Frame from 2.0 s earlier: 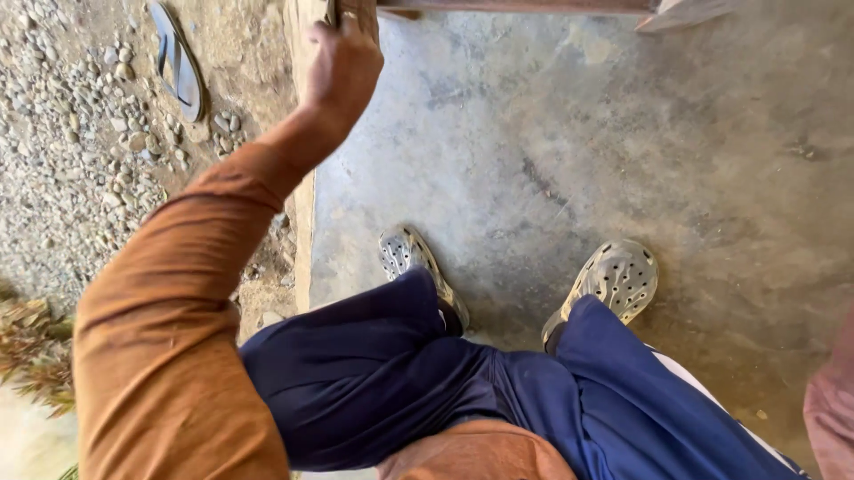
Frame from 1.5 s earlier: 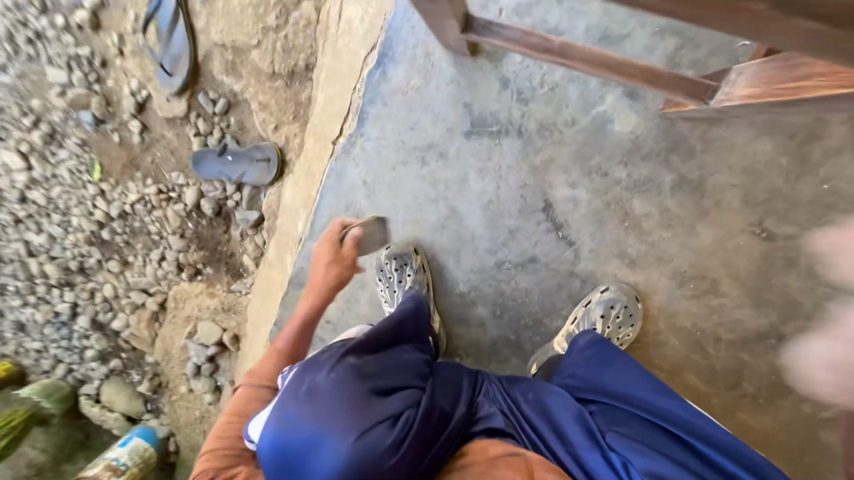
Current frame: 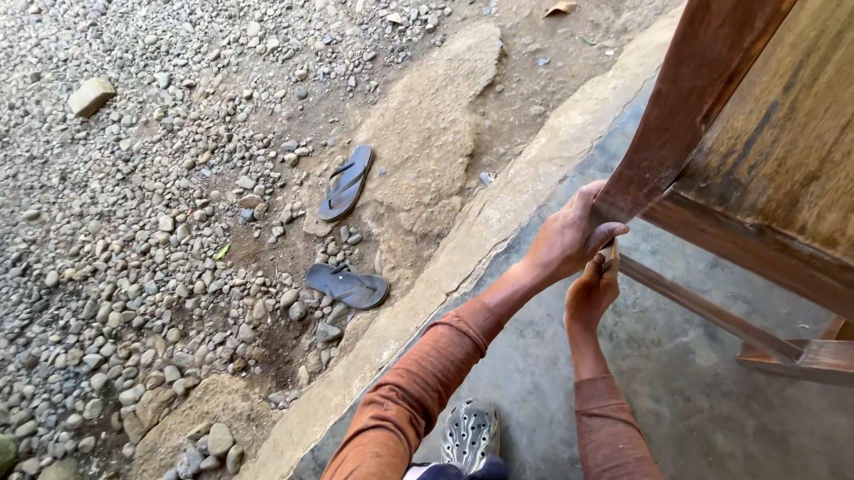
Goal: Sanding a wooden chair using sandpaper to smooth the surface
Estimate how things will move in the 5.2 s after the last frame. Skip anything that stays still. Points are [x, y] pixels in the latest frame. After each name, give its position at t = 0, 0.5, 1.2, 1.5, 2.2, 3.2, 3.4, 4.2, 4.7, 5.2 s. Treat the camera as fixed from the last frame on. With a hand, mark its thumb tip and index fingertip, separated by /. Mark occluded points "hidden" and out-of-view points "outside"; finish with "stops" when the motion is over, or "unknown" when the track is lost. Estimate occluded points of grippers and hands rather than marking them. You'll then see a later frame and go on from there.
folded gray sandpaper: [608, 256] [613, 252] [604, 261] [626, 240] [633, 227] [557, 288] [551, 284] [568, 279] [560, 269] [565, 276]
wooden chair: [761, 147] [769, 146] [781, 168] [849, 167] outside outside outside outside outside outside
left hand: [628, 226]/[611, 182] [624, 226]/[610, 185] [607, 225]/[612, 199] [587, 228]/[595, 209] [577, 239]/[593, 209] unknown
right hand: [599, 244]/[592, 253] [606, 244]/[604, 236] [607, 252]/[599, 250] [610, 240]/[634, 220] [621, 238]/[646, 215] [549, 293]/[559, 280] [547, 286]/[555, 275] [564, 280]/[579, 261] [555, 272]/[571, 253] [559, 275]/[574, 257]

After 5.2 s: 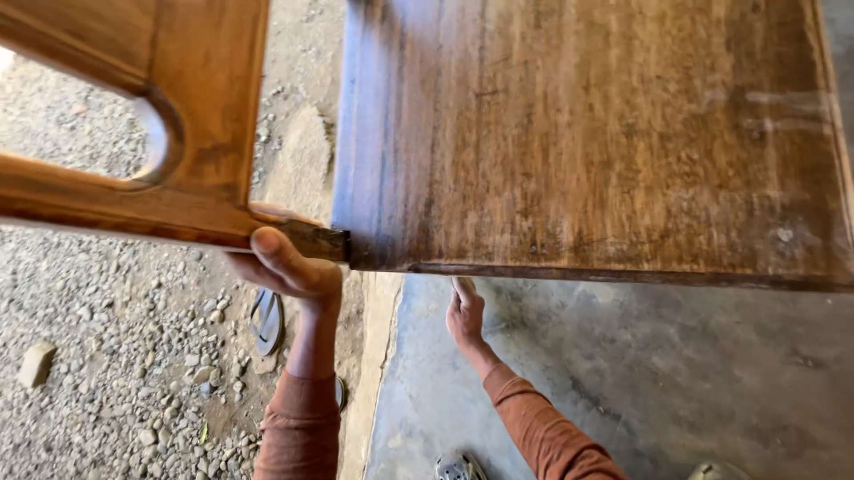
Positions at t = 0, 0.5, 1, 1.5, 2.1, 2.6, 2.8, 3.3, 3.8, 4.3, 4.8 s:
folded gray sandpaper: [456, 285] [451, 283] [457, 287] [461, 278] [459, 278] [459, 284] [462, 283] [464, 282] [471, 285] [471, 289] [469, 308]
wooden chair: [560, 140] [557, 117] [557, 123] [557, 122] [559, 116] [557, 128] [561, 125] [559, 121] [557, 113] [559, 115] [574, 220]
left hand: [252, 234]/[247, 194] [252, 237]/[215, 197] [261, 233]/[245, 197] [256, 230]/[239, 190] [262, 222]/[229, 195] [271, 218]/[212, 205] [273, 218]/[212, 200] [257, 233]/[235, 193] [260, 228]/[243, 192] [265, 224]/[255, 189] [268, 248]/[240, 210]
right hand: [453, 288]/[449, 266] [449, 288]/[445, 266] [457, 287]/[454, 268] [461, 280]/[458, 262] [458, 283]/[456, 263] [458, 285]/[456, 270] [459, 280]/[458, 271] [461, 286]/[459, 271] [469, 289]/[467, 273] [471, 295]/[467, 279] [469, 311]/[470, 298]

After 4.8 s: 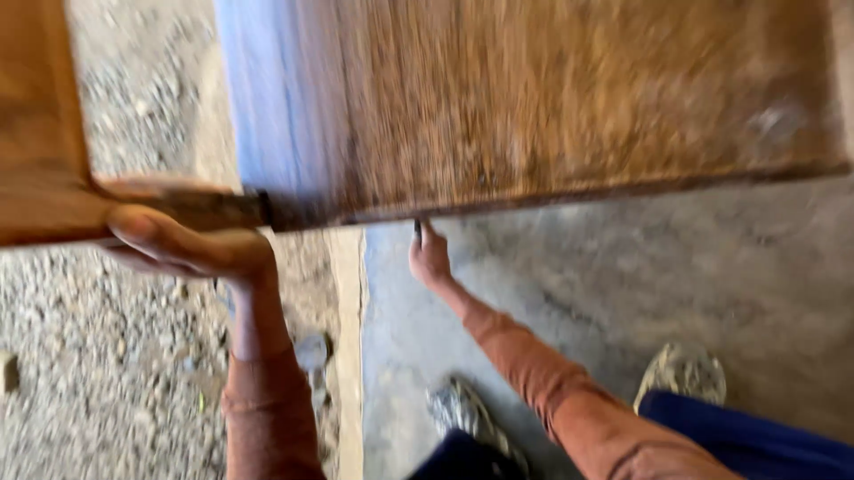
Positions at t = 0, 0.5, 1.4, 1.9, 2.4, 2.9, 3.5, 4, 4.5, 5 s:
folded gray sandpaper: [418, 231] [403, 234] [406, 202] [407, 209] [404, 318] [432, 310] [344, 353] [358, 300] [381, 276] [391, 285]
wooden chair: [507, 107] [466, 129] outside outside [441, 65] [417, 128] [417, 128] [402, 153] [386, 182] [310, 141]
left hand: [115, 222]/[50, 177] [82, 248]/[8, 205] [103, 184]/[44, 160] [95, 216]/[101, 177] [174, 153]/[159, 139] [271, 311]/[267, 277] [335, 365]/[343, 331] [363, 306]/[345, 290] [380, 281]/[379, 259] [386, 298]/[400, 277]
right hand: [418, 234]/[416, 220] [406, 238]/[401, 234] [405, 211]/[402, 201] [412, 223]/[405, 202] [424, 324]/[406, 313] [424, 321]/[421, 297] [404, 402]/[384, 398] unknown

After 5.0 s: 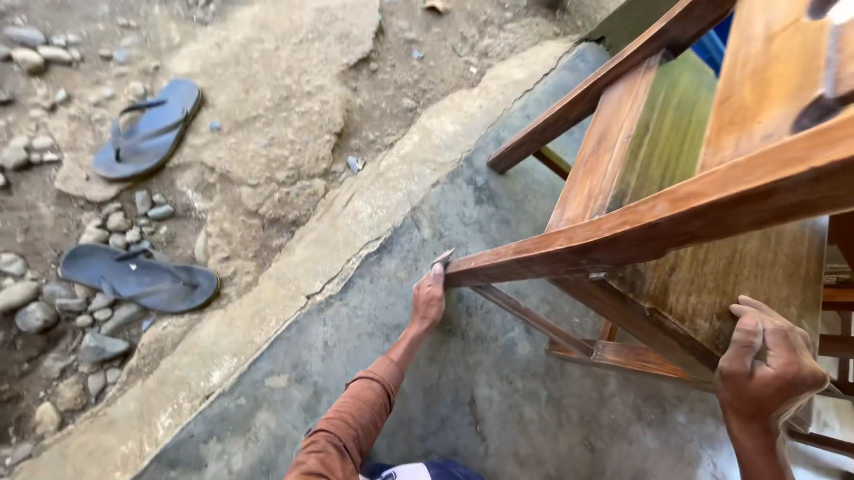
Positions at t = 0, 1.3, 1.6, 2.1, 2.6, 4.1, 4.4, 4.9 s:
folded gray sandpaper: [442, 260] [590, 231] [439, 301] outside outside [758, 435] [699, 399] [661, 380]
wooden chair: [707, 233] [796, 263] [818, 266] [818, 266] [799, 281] [745, 256] [753, 246] [775, 243]
left hand: [437, 267]/[447, 261] [606, 244]/[609, 212] [442, 306]/[423, 303] outside [747, 420]/[843, 414] [733, 385]/[782, 357] [740, 381]/[780, 357] [761, 391]/[792, 358]
right hand: [754, 319]/[736, 316] [779, 331]/[770, 324] [745, 370]/[726, 356] outside outside [771, 431]/[778, 403] [695, 410]/[704, 387] [664, 393]/[659, 366]

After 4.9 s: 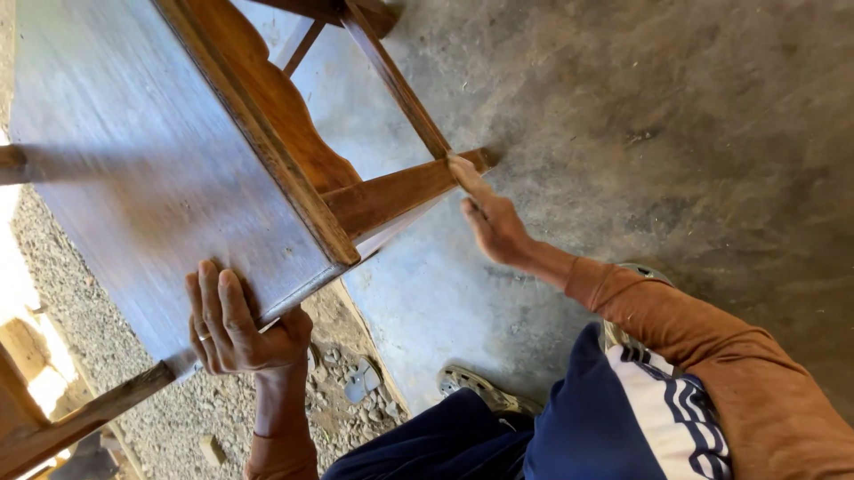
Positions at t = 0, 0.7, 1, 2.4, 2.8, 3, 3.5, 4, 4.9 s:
folded gray sandpaper: [463, 176] [330, 174] [467, 164] [461, 126] [500, 128] [474, 133] [479, 121] [468, 138] [467, 145]
wooden chair: [173, 180] [157, 178] [155, 176] [187, 187] [185, 212] [184, 226] [175, 242] [183, 223] [228, 192]
left hand: [292, 289]/[230, 271] [274, 264]/[218, 272] [263, 264]/[215, 273] [288, 238]/[213, 249] [251, 240]/[208, 252] [285, 298]/[207, 273] [281, 311]/[212, 309] [294, 324]/[203, 286] [336, 292]/[227, 244]
right hand: [462, 203]/[450, 162] [359, 249]/[334, 198] [464, 184]/[455, 154] [472, 136]/[451, 126] [497, 131]/[506, 137] [485, 150]/[475, 128] [486, 131]/[479, 114] [477, 158]/[471, 138] [474, 158]/[467, 142]

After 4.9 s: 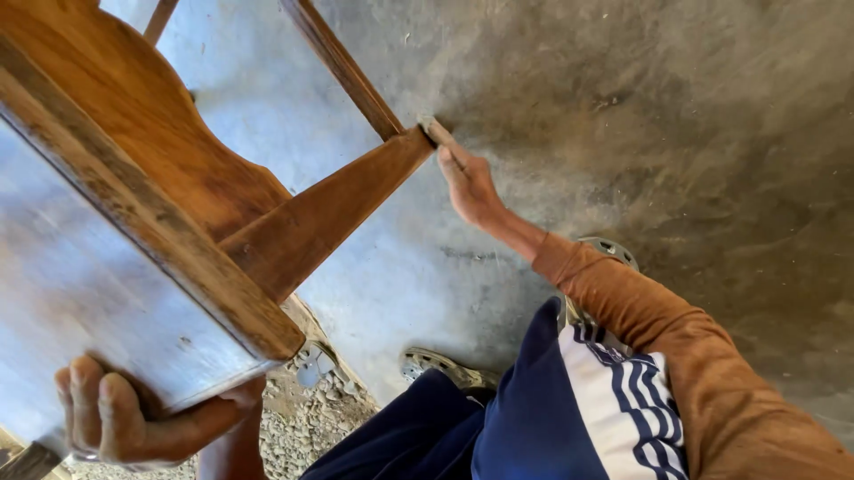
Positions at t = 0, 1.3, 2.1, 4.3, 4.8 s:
folded gray sandpaper: [432, 132] [229, 216] [398, 95] [453, 202] [458, 232]
wooden chair: [120, 233] [44, 230] [58, 241] [67, 348] outside
left hand: [282, 374]/[106, 377] [200, 345]/[97, 372] [226, 373]/[78, 370] [233, 301]/[137, 349] outside
right hand: [442, 153]/[432, 124] [302, 289]/[243, 248] [416, 165]/[388, 76] [470, 212]/[470, 192] [478, 239]/[460, 206]

